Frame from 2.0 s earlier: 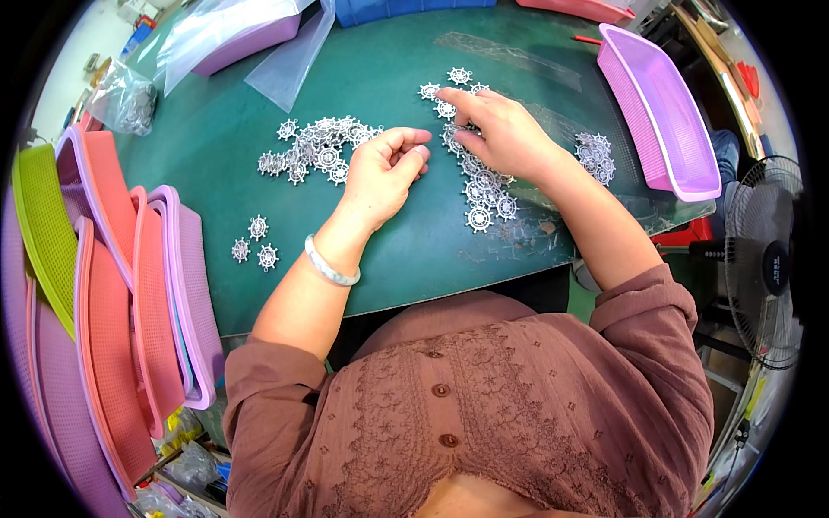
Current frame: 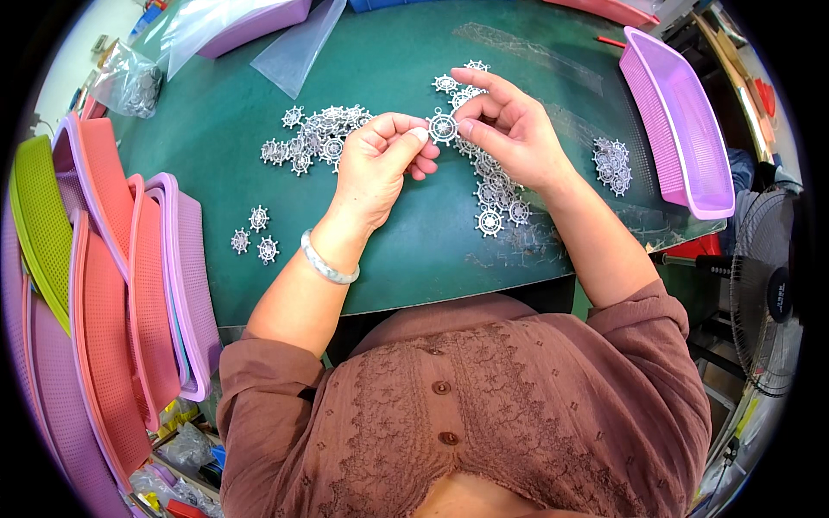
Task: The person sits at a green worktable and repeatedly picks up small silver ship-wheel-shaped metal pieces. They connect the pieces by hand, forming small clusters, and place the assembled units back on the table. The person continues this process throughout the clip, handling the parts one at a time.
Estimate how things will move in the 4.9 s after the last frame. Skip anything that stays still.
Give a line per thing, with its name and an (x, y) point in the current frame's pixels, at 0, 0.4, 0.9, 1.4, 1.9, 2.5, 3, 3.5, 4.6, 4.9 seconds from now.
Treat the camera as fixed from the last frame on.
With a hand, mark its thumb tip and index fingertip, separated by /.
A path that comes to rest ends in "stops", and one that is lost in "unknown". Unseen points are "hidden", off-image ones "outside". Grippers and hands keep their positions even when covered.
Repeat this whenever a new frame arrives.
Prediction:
right hand: (463, 126)/(454, 80) (457, 134)/(450, 83) (463, 127)/(455, 82) (467, 123)/(459, 79) (467, 123)/(460, 75) (470, 125)/(462, 73) (469, 125)/(466, 67) (468, 123)/(469, 65) stops

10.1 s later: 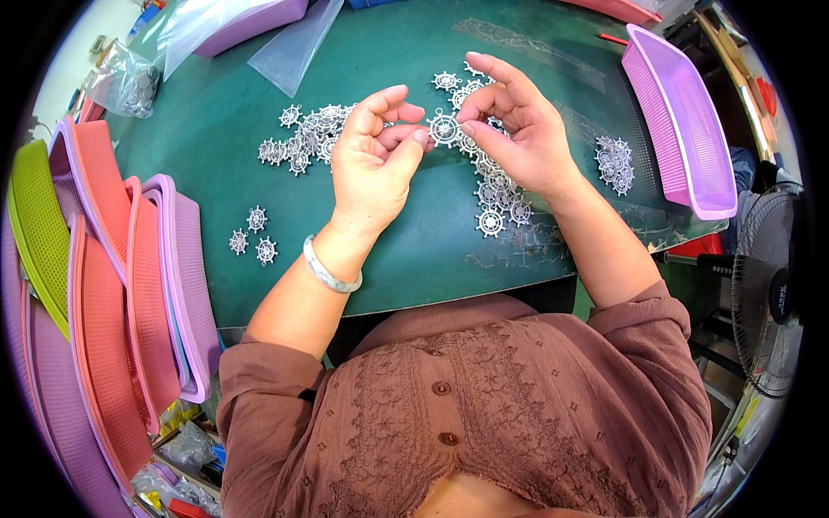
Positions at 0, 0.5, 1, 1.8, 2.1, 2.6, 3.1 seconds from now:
silver ship-wheel metal piece: (443, 128) (430, 137) (434, 126) (289, 195) (259, 220) (265, 226) (265, 226)
left hand: (420, 136)/(403, 91) (412, 137)/(399, 98) (414, 132)/(398, 93) (272, 199)/(261, 170) (241, 221)/(239, 201) (337, 271)/(326, 247) (343, 279)/(331, 252)

